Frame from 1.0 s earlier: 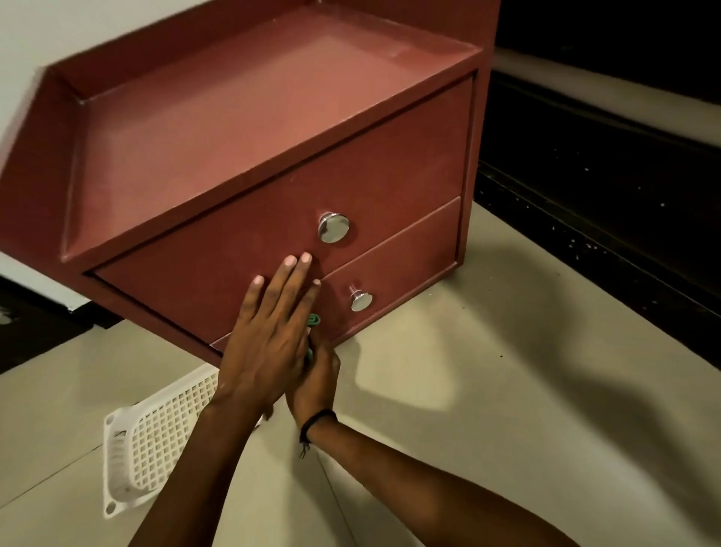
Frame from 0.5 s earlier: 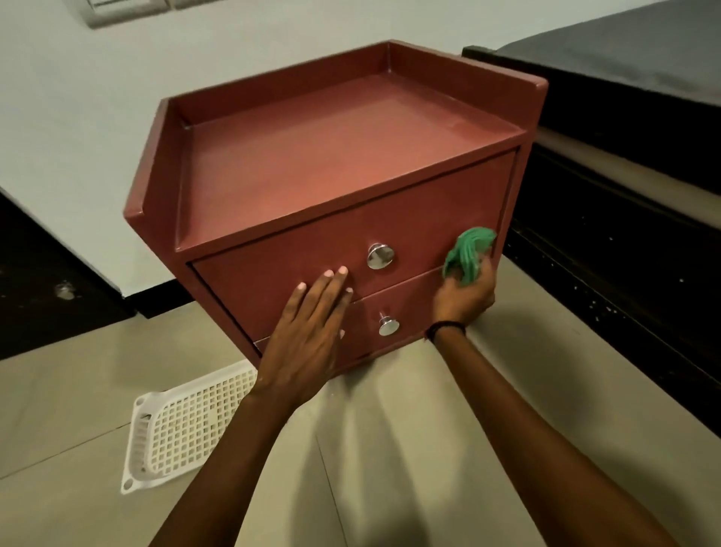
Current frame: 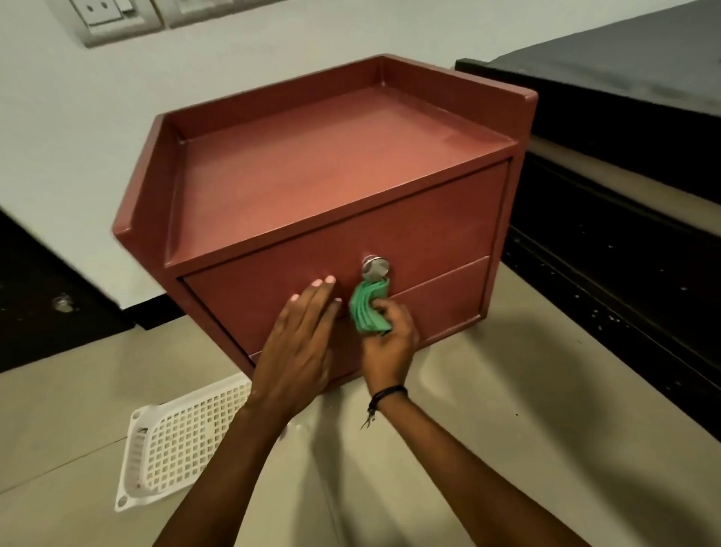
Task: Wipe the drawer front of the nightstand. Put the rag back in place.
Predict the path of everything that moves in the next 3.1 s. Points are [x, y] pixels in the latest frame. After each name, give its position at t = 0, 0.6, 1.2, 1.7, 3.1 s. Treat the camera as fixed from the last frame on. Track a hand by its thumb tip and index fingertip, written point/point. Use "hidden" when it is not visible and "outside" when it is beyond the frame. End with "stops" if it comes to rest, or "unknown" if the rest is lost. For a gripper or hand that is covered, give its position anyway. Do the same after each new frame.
green rag: [368, 307] [361, 313] [336, 334] [192, 407] [196, 430]
left hand: [318, 343]/[330, 298] [334, 338]/[337, 286] [322, 337]/[319, 321] [187, 432]/[167, 396] [107, 496]/[75, 452]
right hand: [378, 324]/[379, 298] [354, 337]/[349, 314] [318, 356]/[327, 320] [222, 417]/[198, 394] [205, 457]/[206, 446]

